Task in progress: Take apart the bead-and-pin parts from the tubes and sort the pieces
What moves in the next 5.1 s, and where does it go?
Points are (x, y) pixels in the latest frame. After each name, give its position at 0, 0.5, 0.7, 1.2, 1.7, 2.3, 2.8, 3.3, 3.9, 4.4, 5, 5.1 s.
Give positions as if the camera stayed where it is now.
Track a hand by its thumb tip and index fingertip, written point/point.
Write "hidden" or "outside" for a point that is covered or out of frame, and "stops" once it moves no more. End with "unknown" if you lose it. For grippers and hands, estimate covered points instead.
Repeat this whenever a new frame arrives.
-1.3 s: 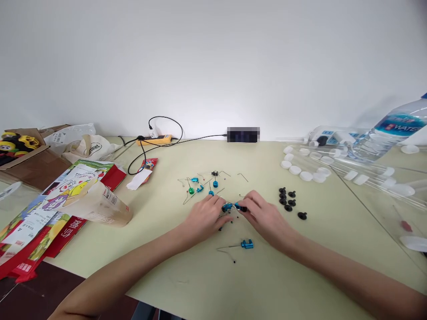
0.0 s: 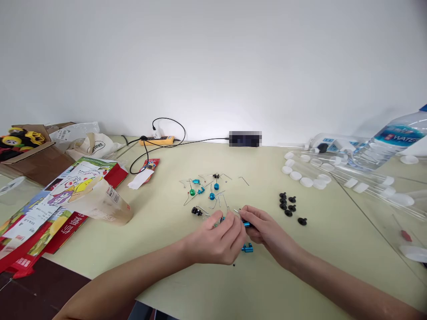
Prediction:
blue metal clamp with wire pin: (246, 224) (245, 220) (236, 215) (236, 217) (235, 219) (235, 219) (234, 219) (235, 226) (222, 207) (218, 199) stops
black thumb screw: hidden hidden (241, 214) (243, 218) (242, 219) (242, 220) (244, 219) (242, 226) hidden hidden hidden hidden
left hand: (237, 235)/(245, 228) (236, 222)/(237, 222) (229, 216)/(231, 218) (228, 219)/(230, 220) (227, 221)/(231, 222) (227, 221)/(231, 224) (226, 221)/(231, 222) (235, 224)/(226, 238) (221, 208)/(218, 210) (215, 198)/(212, 198) (220, 220)/(218, 216) (229, 224)/(223, 218)
right hand: (243, 210)/(250, 224) (247, 208)/(248, 216) (245, 218)/(242, 208) (245, 214)/(244, 222) (242, 230)/(238, 212) (245, 217)/(245, 223) (244, 226)/(242, 210) (244, 227)/(244, 236) (293, 227)/(292, 228) (282, 219)/(273, 201) (265, 211)/(258, 200) (254, 217)/(245, 209)

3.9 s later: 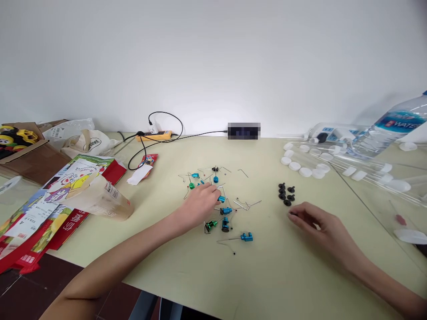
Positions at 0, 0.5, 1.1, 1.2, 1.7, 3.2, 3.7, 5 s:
blue metal clamp with wire pin: (226, 211) (226, 211) (226, 211) (226, 211) (222, 192) (231, 206) (229, 206) (230, 213)
black thumb screw: hidden hidden hidden hidden (220, 198) hidden (235, 206) (236, 211)
left hand: (220, 200)/(217, 202) (214, 190)/(211, 190) (219, 211)/(217, 207) (228, 215)/(223, 210) (222, 194)/(227, 195) (230, 208)/(226, 215) (228, 206)/(224, 219) (231, 208)/(225, 223)
right hand: (291, 215)/(290, 217) (281, 208)/(272, 191) (263, 201)/(257, 191) (253, 207)/(243, 200) (253, 199)/(246, 198) (236, 206)/(239, 209) (236, 212)/(232, 202) (238, 213)/(234, 205)

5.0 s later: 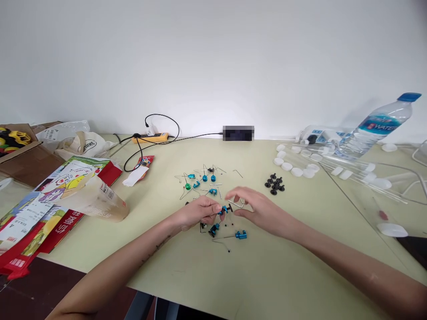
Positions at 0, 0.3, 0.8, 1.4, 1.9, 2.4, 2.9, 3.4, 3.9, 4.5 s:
blue metal clamp with wire pin: (224, 210) (224, 210) (223, 208) (223, 213) (222, 209) (225, 217) (224, 215) (221, 213) (224, 210) (214, 197)
black thumb screw: (230, 208) (229, 208) (228, 207) (228, 208) (228, 209) (232, 219) (230, 215) (228, 211) (229, 210) hidden
left hand: (224, 205)/(220, 220) (224, 205)/(212, 219) (223, 203)/(219, 220) (222, 206)/(217, 223) (221, 205)/(218, 222) (226, 214)/(219, 230) (223, 209)/(215, 224) (223, 207)/(217, 224) (223, 210)/(213, 221) (215, 198)/(212, 204)
right hand: (231, 210)/(228, 202) (230, 209)/(231, 214) (231, 204)/(234, 211) (231, 209)/(232, 216) (228, 222)/(226, 209) (230, 206)/(233, 219) (230, 213)/(233, 223) (230, 212)/(233, 218) (231, 202)/(231, 219) (271, 192)/(265, 192)

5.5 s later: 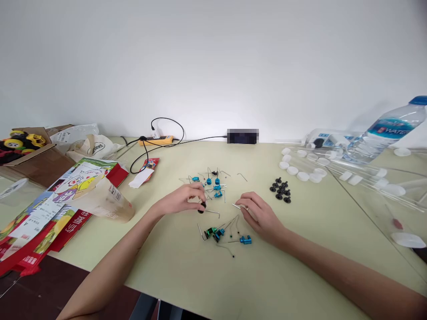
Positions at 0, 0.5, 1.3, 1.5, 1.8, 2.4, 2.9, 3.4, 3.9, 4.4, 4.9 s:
black metal clamp with wire pin: (202, 206) (237, 214) (243, 206) (238, 200) stops
left hand: (206, 207)/(205, 207) (239, 220)/(240, 213) (244, 212)/(240, 211) (241, 207)/(235, 204) (240, 208)/(233, 204) stops
right hand: (244, 209)/(237, 207) (243, 209)/(244, 222) (247, 197)/(248, 212) (246, 200)/(239, 201) (243, 206)/(240, 204) (245, 197)/(248, 209) (244, 213)/(240, 199) (248, 196)/(249, 213) (246, 206)/(243, 202) (247, 204)/(243, 203) (247, 201)/(244, 204)

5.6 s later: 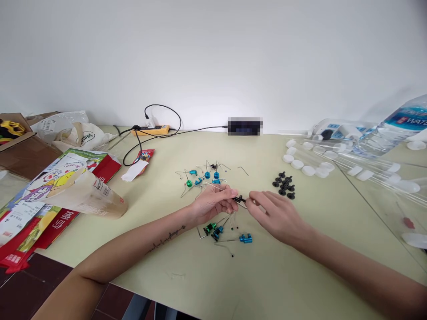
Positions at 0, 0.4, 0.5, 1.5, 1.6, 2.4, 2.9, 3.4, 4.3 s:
black metal clamp with wire pin: (238, 198) (242, 200) (241, 199) (235, 194) (223, 195) (201, 195) stops
green metal clamp with wire pin: (210, 228) (210, 228) (210, 228) (210, 228) (210, 228) (210, 228) (211, 224) (206, 210) (247, 255)
blue metal clamp with wire pin: (246, 238) (246, 238) (246, 238) (246, 238) (246, 238) (243, 236) (250, 212) (244, 210) (244, 210)
black thumb screw: (244, 201) (247, 203) hidden hidden hidden (292, 207) stops
left hand: (238, 191)/(231, 199) (242, 197)/(234, 199) (241, 195)/(234, 199) (237, 195)/(231, 195) (228, 200)/(224, 198) (206, 199)/(199, 191) (217, 229)/(211, 228) (215, 208)/(214, 207) (239, 266)/(243, 260)
right hand: (252, 203)/(250, 210) (248, 193)/(247, 211) (247, 195)/(247, 208) (258, 194)/(252, 192) (264, 197)/(260, 197) (243, 240)/(239, 236) (252, 211)/(247, 213) (259, 206)/(257, 201) (242, 239)/(256, 263)

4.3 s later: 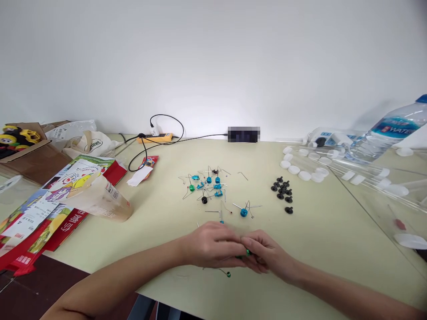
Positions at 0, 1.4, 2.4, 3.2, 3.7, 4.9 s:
green metal clamp with wire pin: (248, 253) (242, 238) (240, 237) (240, 234) (240, 235) (243, 238)
left hand: (240, 264)/(244, 258) (244, 252)/(238, 240) (243, 251)/(237, 239) (243, 251)/(235, 238) (242, 249)/(236, 236) (241, 228)/(233, 235)
right hand: (243, 238)/(256, 261) (249, 246)/(247, 235) (247, 229)/(250, 246) (249, 239)/(248, 233) (250, 233)/(250, 233) (251, 252)/(243, 245)

